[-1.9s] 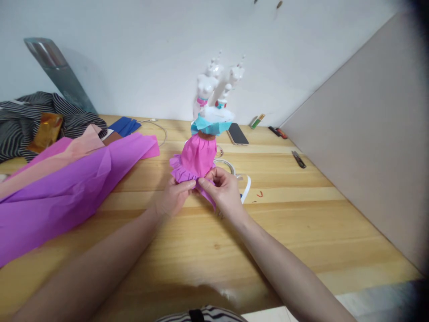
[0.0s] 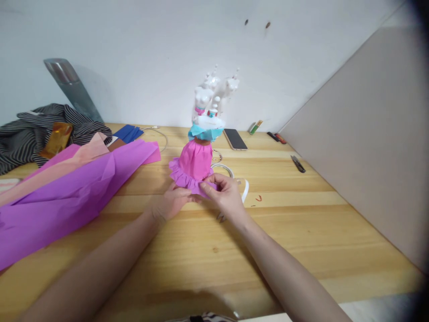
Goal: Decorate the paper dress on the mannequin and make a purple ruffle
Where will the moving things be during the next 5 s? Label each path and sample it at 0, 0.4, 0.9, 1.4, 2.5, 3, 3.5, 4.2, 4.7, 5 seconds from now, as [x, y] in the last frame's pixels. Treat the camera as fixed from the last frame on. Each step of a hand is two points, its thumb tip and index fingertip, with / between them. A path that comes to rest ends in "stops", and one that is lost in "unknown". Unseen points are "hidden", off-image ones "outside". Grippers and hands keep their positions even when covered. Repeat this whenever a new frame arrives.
right hand: [201, 184]/[204, 189] [202, 185]/[206, 190] [200, 187]/[199, 190] [199, 187]/[195, 187] [201, 182]/[203, 188] [202, 180]/[205, 189] [203, 182]/[205, 190] [201, 184]/[199, 187] [202, 182]/[203, 187] [202, 181]/[205, 187]

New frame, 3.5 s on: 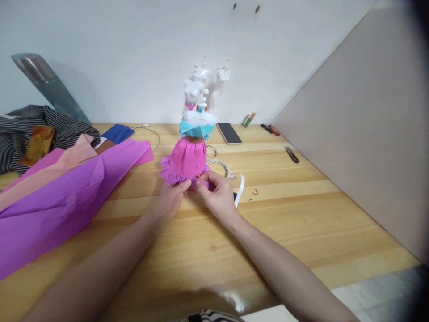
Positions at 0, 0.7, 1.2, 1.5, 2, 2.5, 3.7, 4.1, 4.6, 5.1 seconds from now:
left hand: [192, 180]/[189, 163] [192, 178]/[188, 163] [193, 179]/[189, 168] [193, 181]/[189, 168] [194, 180]/[189, 168] [193, 178]/[189, 165] [196, 180]/[192, 167] [194, 180]/[190, 169] [196, 188]/[192, 177] [198, 187]/[194, 169]

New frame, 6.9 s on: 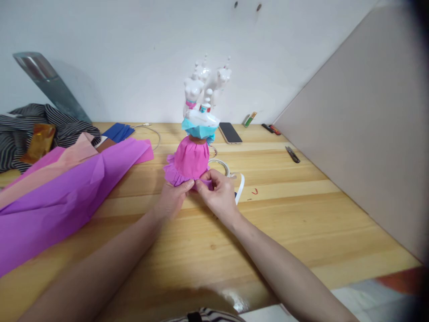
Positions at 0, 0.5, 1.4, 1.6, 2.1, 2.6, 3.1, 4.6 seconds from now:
left hand: [195, 180]/[190, 159] [195, 178]/[189, 157] [197, 178]/[190, 157] [198, 177]/[192, 158] [196, 177]/[191, 159] [195, 175]/[191, 162] [198, 179]/[193, 163] [194, 180]/[191, 182]
right hand: [199, 181]/[204, 188] [199, 180]/[205, 188] [199, 181]/[202, 189] [199, 181]/[201, 189] [198, 182]/[200, 190] [197, 182]/[199, 190] [200, 181]/[204, 188] [214, 163]/[215, 172]

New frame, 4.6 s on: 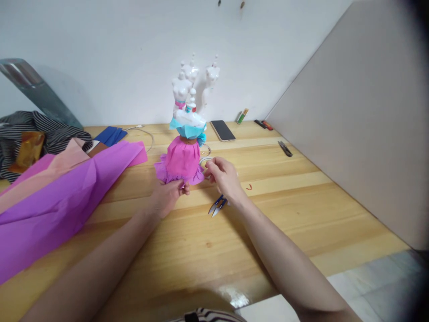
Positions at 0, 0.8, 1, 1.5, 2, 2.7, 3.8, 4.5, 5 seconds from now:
left hand: [185, 180]/[183, 182] [192, 184]/[188, 170] [193, 186]/[187, 169] [192, 183]/[188, 173] [191, 178]/[185, 162] stops
right hand: [206, 162]/[207, 170] [194, 181]/[196, 187] [197, 180]/[199, 185] [195, 180]/[200, 185] [197, 180]/[200, 186] [196, 183]/[202, 190] [192, 182]/[196, 192] [191, 180]/[199, 191] [191, 186]/[199, 194]

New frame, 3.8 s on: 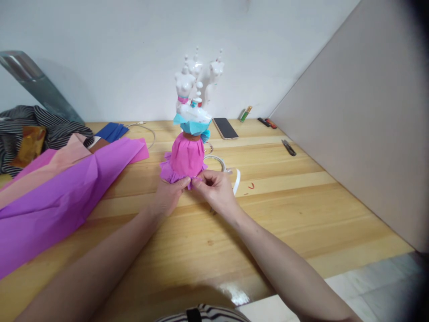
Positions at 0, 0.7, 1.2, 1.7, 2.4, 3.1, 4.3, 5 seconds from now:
left hand: [192, 176]/[189, 160] [191, 175]/[188, 162] [191, 176]/[188, 161] [193, 177]/[189, 163] [194, 178]/[191, 170] [193, 181]/[189, 174] unknown

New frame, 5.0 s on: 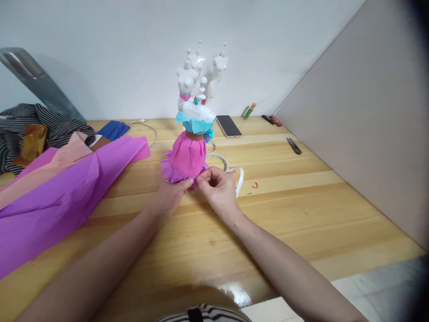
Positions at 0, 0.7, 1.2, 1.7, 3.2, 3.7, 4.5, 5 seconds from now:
left hand: [195, 178]/[191, 169] [192, 176]/[190, 173] [192, 178]/[191, 179] unknown
right hand: [199, 179]/[201, 185] [207, 171]/[203, 182] [208, 173]/[208, 182] [201, 179]/[204, 187] [200, 180]/[202, 187] [200, 180]/[202, 186] [206, 177]/[206, 180] [211, 171]/[210, 182]

